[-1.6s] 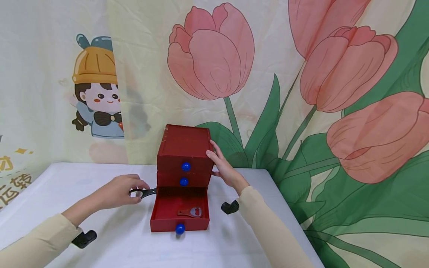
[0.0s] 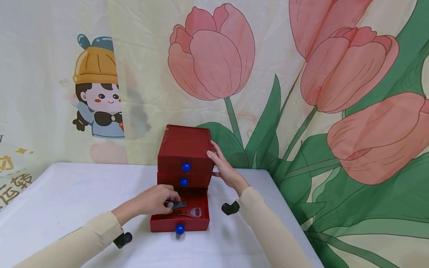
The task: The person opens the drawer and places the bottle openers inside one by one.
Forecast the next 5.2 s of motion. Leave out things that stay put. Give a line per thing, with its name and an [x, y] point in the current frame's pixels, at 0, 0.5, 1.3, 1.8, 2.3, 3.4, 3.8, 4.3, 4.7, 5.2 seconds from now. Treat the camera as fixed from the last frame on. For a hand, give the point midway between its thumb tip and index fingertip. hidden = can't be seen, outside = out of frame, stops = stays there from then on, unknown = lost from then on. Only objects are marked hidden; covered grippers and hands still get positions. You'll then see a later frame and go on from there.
left hand: [173, 209] [174, 213] [175, 214] [171, 205] [162, 215] [169, 231] [171, 233] [176, 231] [179, 231] [179, 227]

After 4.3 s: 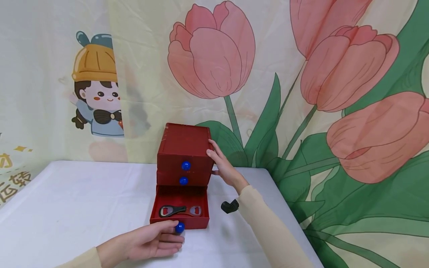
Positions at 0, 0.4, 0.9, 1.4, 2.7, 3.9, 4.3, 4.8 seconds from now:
red drawer with blue knob: [180, 214] [180, 215] [180, 212] [180, 208] [180, 198] [182, 192] stops
left hand: [175, 230] [178, 230] [179, 225] [180, 219] [178, 204] [180, 196] stops

